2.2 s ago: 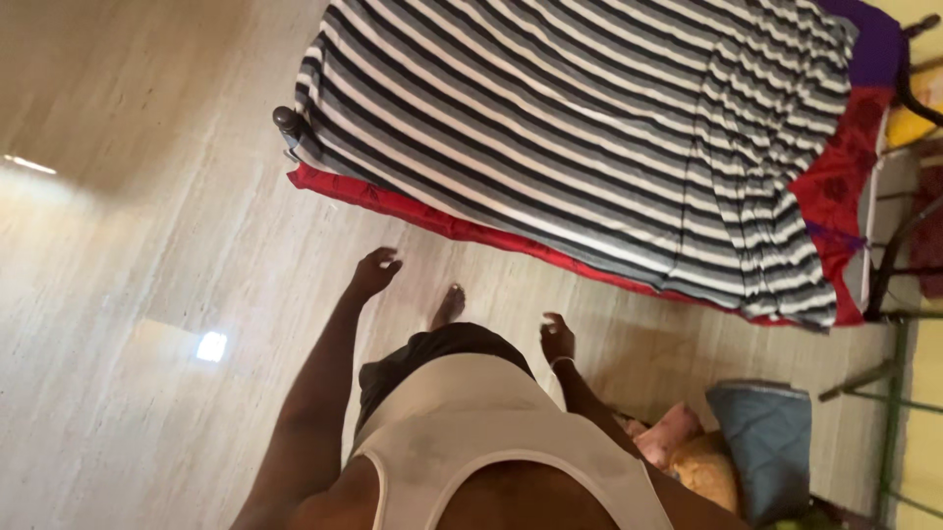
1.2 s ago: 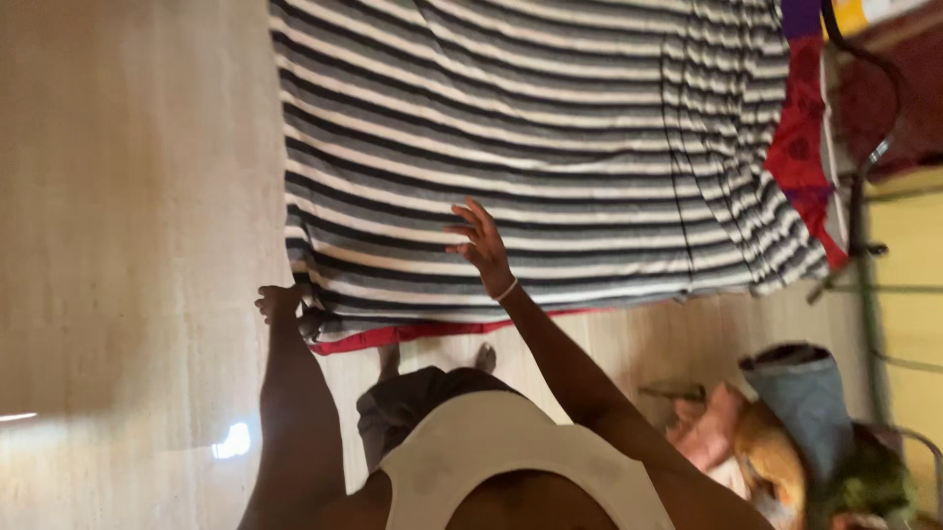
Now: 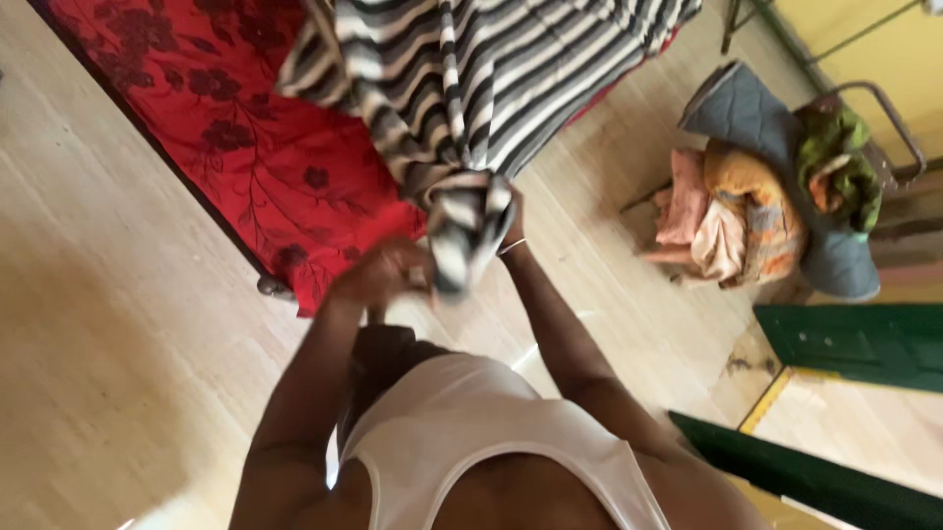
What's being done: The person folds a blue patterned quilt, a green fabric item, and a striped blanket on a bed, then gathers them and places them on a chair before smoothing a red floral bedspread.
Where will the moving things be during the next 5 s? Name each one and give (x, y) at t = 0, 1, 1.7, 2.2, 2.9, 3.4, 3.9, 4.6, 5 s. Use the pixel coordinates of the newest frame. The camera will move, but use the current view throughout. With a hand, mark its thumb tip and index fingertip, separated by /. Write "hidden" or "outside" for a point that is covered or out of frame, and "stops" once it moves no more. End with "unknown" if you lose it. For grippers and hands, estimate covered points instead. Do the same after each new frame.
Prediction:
black, grey and white striped blanket: (464, 103) (372, 269) (559, 297) (665, 321) (774, 245) (840, 137) (891, 86) (850, 13) (887, 0)
left hand: (435, 292)/(435, 280) (434, 208)/(436, 149) (544, 280)/(572, 255) (658, 313)/(673, 291) (642, 284)/(652, 271) (840, 181)/(854, 112) (906, 75)/(918, 29) outside outside
right hand: (463, 194)/(477, 150) (439, 304)/(446, 264) (681, 313)/(664, 281) (634, 384)/(683, 369) (816, 276)/(839, 274) (837, 159)/(862, 151) (867, 175)/(908, 156) (792, 161)/(825, 149) (863, 175)/(874, 168)

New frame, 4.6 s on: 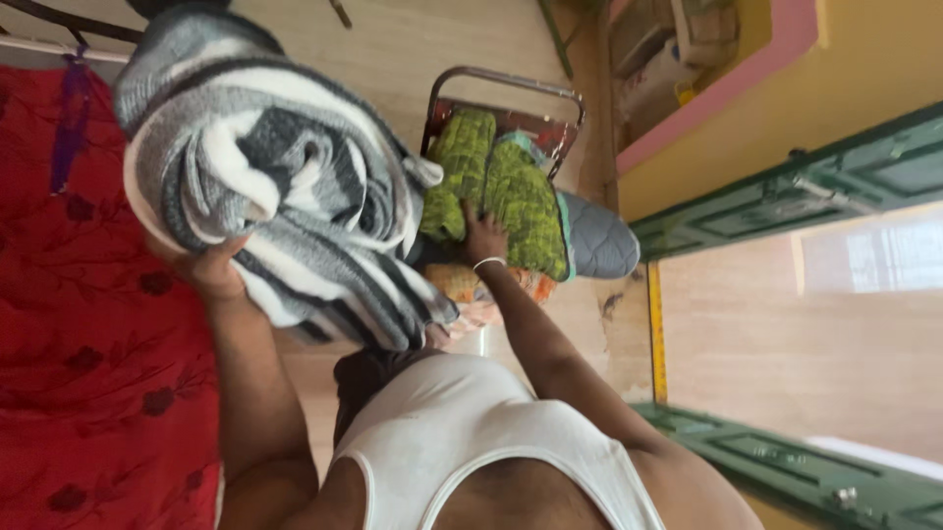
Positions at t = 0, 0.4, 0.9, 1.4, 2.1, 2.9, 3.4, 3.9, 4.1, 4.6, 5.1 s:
black, grey and white striped blanket: (280, 184) (298, 144) (411, 183) (459, 201) (449, 220) stops
green patterned fabric bundle: (494, 191) (507, 177) (556, 185) (664, 294) (627, 343) (298, 379) outside outside outside outside outside
left hand: (239, 225)/(156, 171) (241, 174)/(180, 102) (388, 159)/(360, 138) (488, 168)/(453, 137) (525, 421)/(556, 353) outside outside outside outside outside outside
right hand: (449, 239)/(468, 194) (524, 194)/(528, 176) (616, 184)/(634, 158) (762, 316)/(782, 259) (725, 388)/(741, 339) outside outside outside outside outside (161, 427)/(160, 393)

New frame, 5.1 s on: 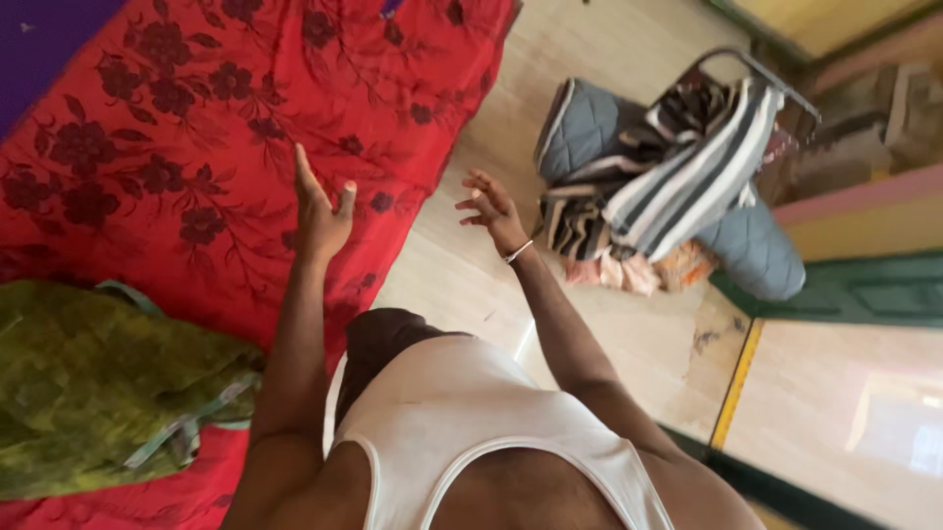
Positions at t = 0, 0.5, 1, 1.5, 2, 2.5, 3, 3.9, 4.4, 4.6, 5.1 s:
red floral bedspread: (228, 162) (228, 162) (228, 162) (228, 162) (228, 162) (228, 162) (382, 12) outside outside outside outside
left hand: (351, 185)/(296, 148) (332, 90)/(304, 64) outside outside outside outside outside outside/(467, 16) outside outside outside
right hand: (474, 194)/(471, 174) (490, 39)/(484, 34) outside outside outside outside outside outside outside outside outside

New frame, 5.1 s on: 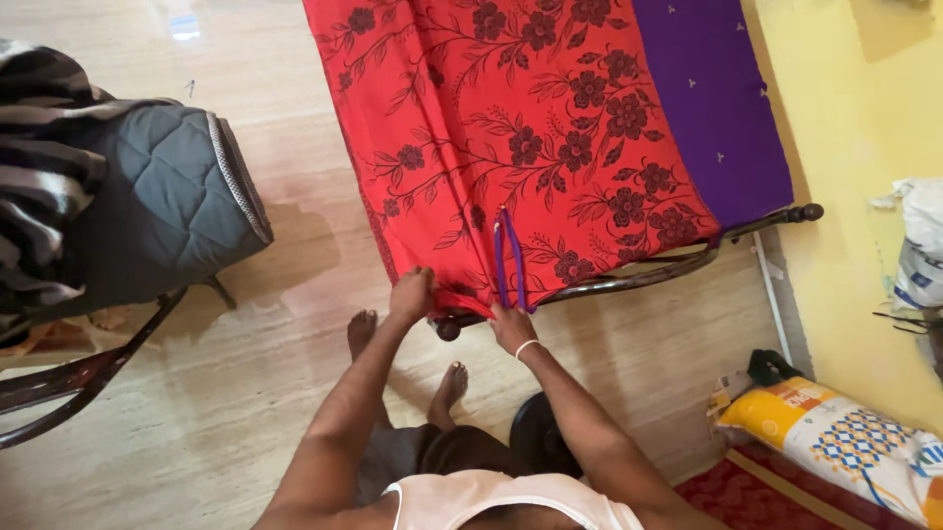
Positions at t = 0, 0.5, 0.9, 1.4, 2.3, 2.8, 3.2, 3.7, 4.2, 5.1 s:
red floral bedspread: (501, 140) (532, 135) (543, 136) (539, 129) (425, 121) (427, 121) (420, 115) (406, 125) (405, 103) (413, 64)
left hand: (435, 285)/(433, 282) (449, 315)/(443, 319) (410, 308)/(401, 313) (397, 248)/(411, 267) (393, 247)/(424, 249) (395, 242)/(416, 242) (352, 188)/(371, 188) (366, 169)/(406, 170) (375, 173)/(411, 180) (369, 178)/(400, 178)
right hand: (490, 319)/(490, 301) (458, 322)/(461, 315) (463, 309)/(467, 315) (458, 312)/(457, 307) (390, 274)/(381, 258) (382, 255)/(389, 246) (386, 257)/(394, 253) (386, 259)/(387, 248) (384, 261)/(382, 249) (401, 262)/(421, 255)

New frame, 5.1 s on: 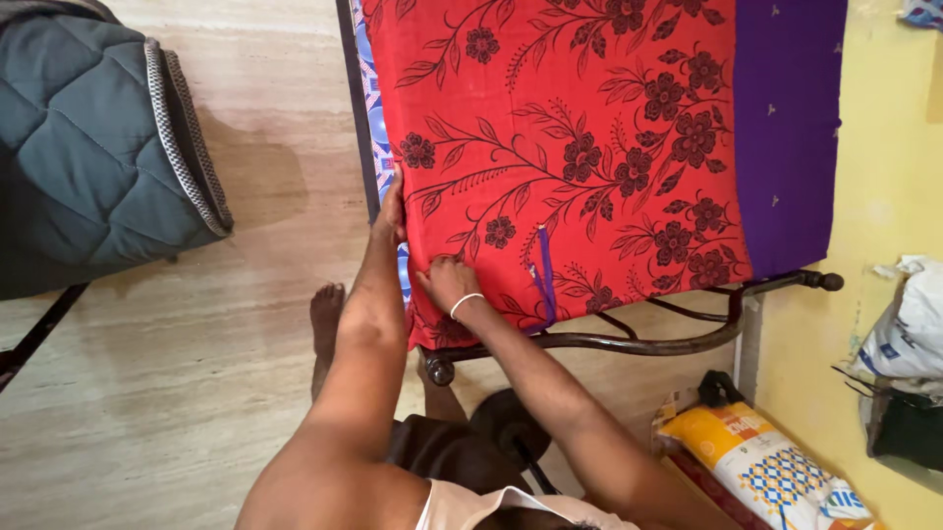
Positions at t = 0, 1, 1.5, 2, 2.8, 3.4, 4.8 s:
red floral bedspread: (560, 155) (567, 153) (576, 155) outside stops
left hand: (395, 166)/(430, 168) (396, 167)/(441, 170) (388, 184)/(382, 195) (416, 210)/(418, 199) (268, 93)/(216, 11) outside outside
right hand: (420, 274)/(442, 267) (424, 278)/(427, 277) (424, 276)/(430, 275) (419, 243)/(432, 224) (479, 150)/(522, 94) (441, 46)/outside outside

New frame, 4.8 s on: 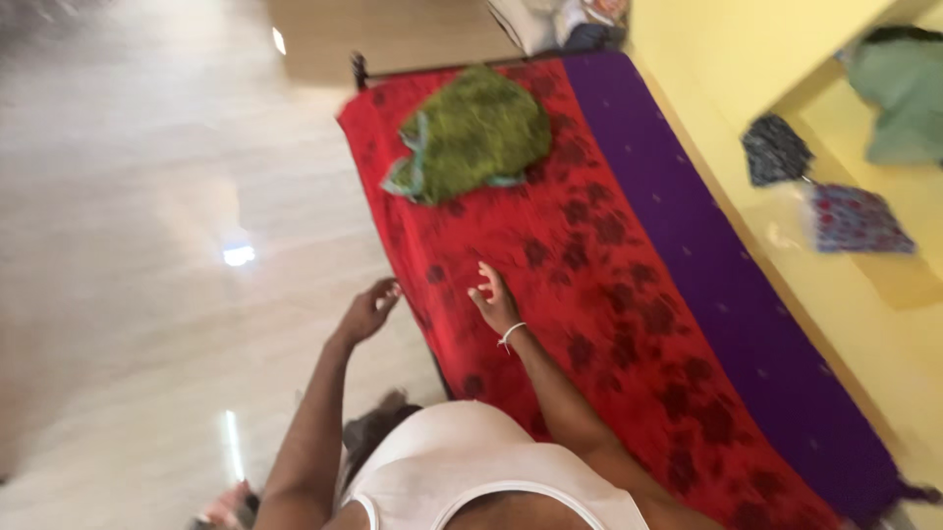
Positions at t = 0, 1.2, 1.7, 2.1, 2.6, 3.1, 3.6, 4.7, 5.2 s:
red floral bedspread: (582, 294) (582, 294) (582, 294) (582, 294) (482, 108) (498, 151) (516, 154) (511, 174) (494, 192)
left hand: (396, 294)/(393, 278) (313, 73)/(319, 67) (350, 55)/(359, 59) (355, 57)/(355, 63) (379, 57)/(387, 72) (359, 86)/(367, 91) (372, 83)/(375, 93) (369, 96)/(375, 113) (357, 116)/(361, 133)
right hand: (470, 290)/(483, 260) (358, 85)/(375, 80) (382, 104)/(394, 111) (383, 116)/(388, 122) (374, 92)/(384, 106) (354, 105)/(363, 116) (350, 88)/(356, 98) (363, 103)/(367, 111) (367, 111)/(370, 117)

